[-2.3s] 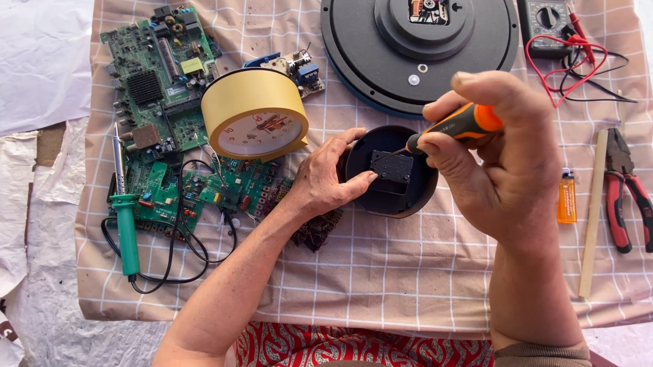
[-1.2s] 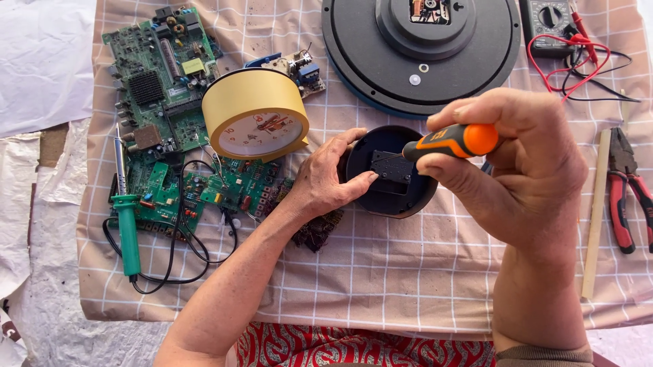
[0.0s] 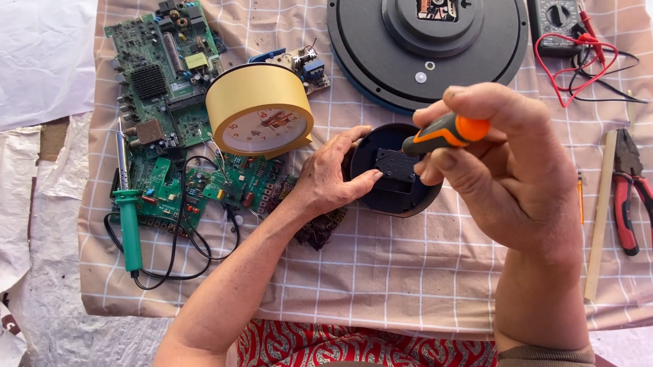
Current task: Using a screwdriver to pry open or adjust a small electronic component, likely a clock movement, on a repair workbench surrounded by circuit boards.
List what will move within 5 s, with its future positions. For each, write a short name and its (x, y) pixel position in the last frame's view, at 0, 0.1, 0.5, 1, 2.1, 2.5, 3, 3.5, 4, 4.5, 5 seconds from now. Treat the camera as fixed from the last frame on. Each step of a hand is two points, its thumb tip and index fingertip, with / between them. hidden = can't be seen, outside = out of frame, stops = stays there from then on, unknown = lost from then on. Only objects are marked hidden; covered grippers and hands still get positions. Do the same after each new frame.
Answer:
orange and black screwdriver: (433, 138) (440, 143) (430, 140) (447, 131) (451, 142) (441, 136) (457, 131) (460, 142) (446, 142) (449, 137) (455, 131)
right hand: (444, 154)/(461, 105) (435, 164)/(483, 117) (451, 160)/(452, 109) (437, 143)/(471, 87) (445, 161)/(493, 116) (464, 149)/(464, 106) (465, 131)/(494, 102) (457, 154)/(487, 118) (475, 156)/(475, 116) (463, 148)/(476, 109) (453, 131)/(489, 94)

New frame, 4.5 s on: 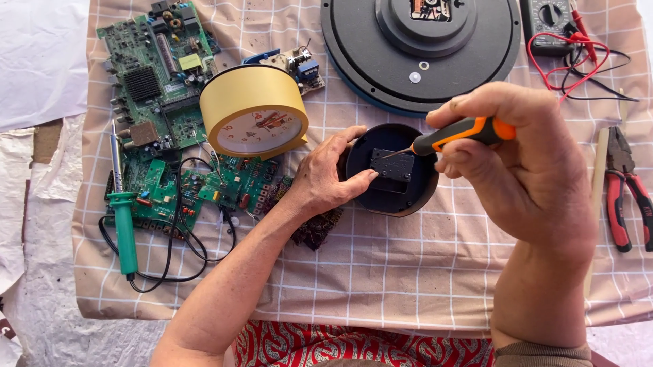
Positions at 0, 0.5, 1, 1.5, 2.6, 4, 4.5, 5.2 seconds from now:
right hand: (459, 147)/(471, 108) (449, 130)/(484, 93) (448, 145)/(504, 105) (471, 143)/(475, 92) (438, 149)/(474, 110) (480, 153)/(468, 105) (457, 127)/(487, 84) (451, 134)/(483, 83)

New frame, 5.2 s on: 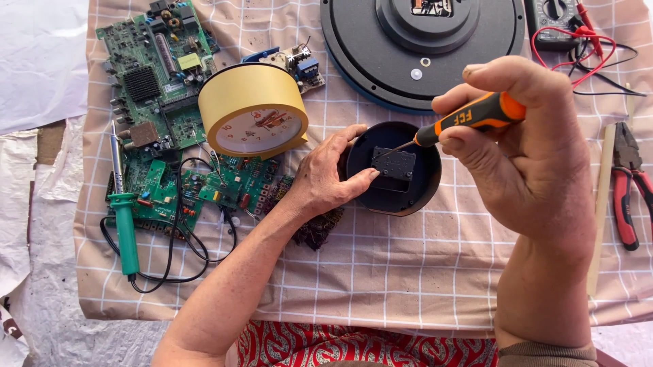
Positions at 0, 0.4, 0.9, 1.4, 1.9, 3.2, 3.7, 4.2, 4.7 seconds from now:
orange and black screwdriver: (449, 125) (459, 134) (446, 153) (448, 124) (461, 126) (457, 133) (468, 112) stops
right hand: (451, 132)/(483, 78) (450, 152)/(495, 106) (448, 175)/(454, 133) (443, 133)/(480, 82) (500, 109)/(498, 82) (436, 144)/(496, 107) (476, 112)/(530, 49) (467, 109)/(516, 48) (469, 108)/(517, 47)

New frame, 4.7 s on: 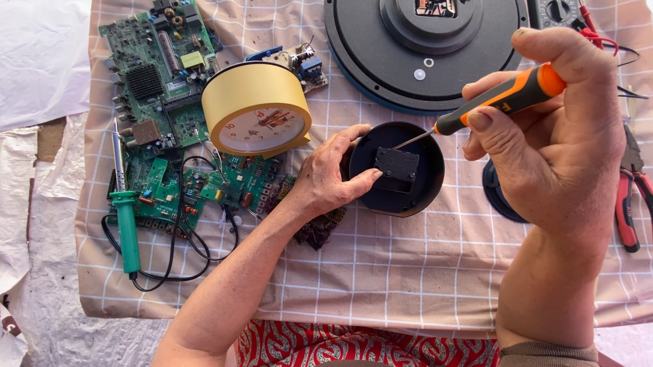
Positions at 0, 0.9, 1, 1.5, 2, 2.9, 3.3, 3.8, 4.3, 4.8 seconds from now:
orange and black screwdriver: (473, 110) (478, 95) (476, 97) (507, 134) (508, 136) (504, 140) (503, 151) (506, 138) (514, 148) (507, 149)
right hand: (475, 109)/(525, 49) (503, 63)/(535, 35) (498, 68)/(531, 40) (521, 130)/(557, 86) (521, 135)/(557, 91) (520, 143)/(549, 99) (520, 163)/(541, 120) (519, 139)/(540, 91) (545, 161)/(550, 105) (537, 164)/(531, 117)

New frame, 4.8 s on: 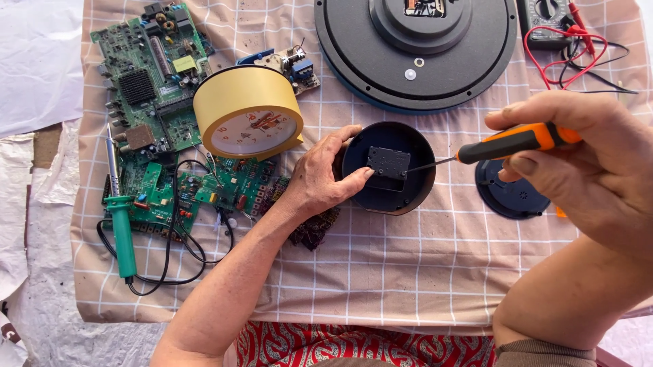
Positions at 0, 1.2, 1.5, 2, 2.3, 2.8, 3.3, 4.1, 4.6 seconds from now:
orange and black screwdriver: (494, 146) (494, 151) (500, 156) (497, 142) (493, 143) (497, 133) stops
right hand: (523, 161)/(516, 114) (513, 170)/(515, 132) (524, 175)/(531, 127) (506, 155)/(529, 98) (516, 162)/(529, 118) (525, 134)/(556, 81) (533, 119)/(547, 72) (544, 130)/(572, 80) (541, 126)/(571, 84)

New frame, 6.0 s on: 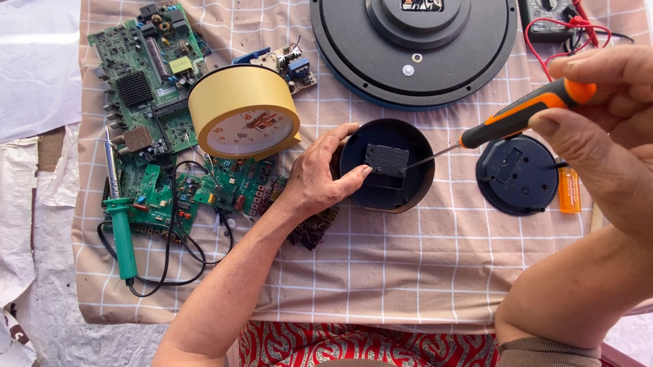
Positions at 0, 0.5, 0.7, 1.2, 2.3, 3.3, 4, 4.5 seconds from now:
orange and black screwdriver: (498, 125) (490, 133) (494, 135) (499, 127) (501, 132) (459, 254) (459, 254) (492, 277)
left hand: (365, 170)/(358, 127) (365, 169)/(358, 127) (365, 170)/(358, 127) (365, 169)/(358, 126) (365, 170)/(358, 127) (352, 161)/(344, 118) (365, 154)/(350, 117) (386, 153)/(377, 124)
right hand: (539, 114)/(569, 69) (535, 133)/(560, 85) (550, 124)/(578, 86) (561, 112)/(580, 72) (559, 122)/(579, 82) (462, 215)/(462, 156) (470, 238)/(475, 204) (486, 290)/(487, 248)

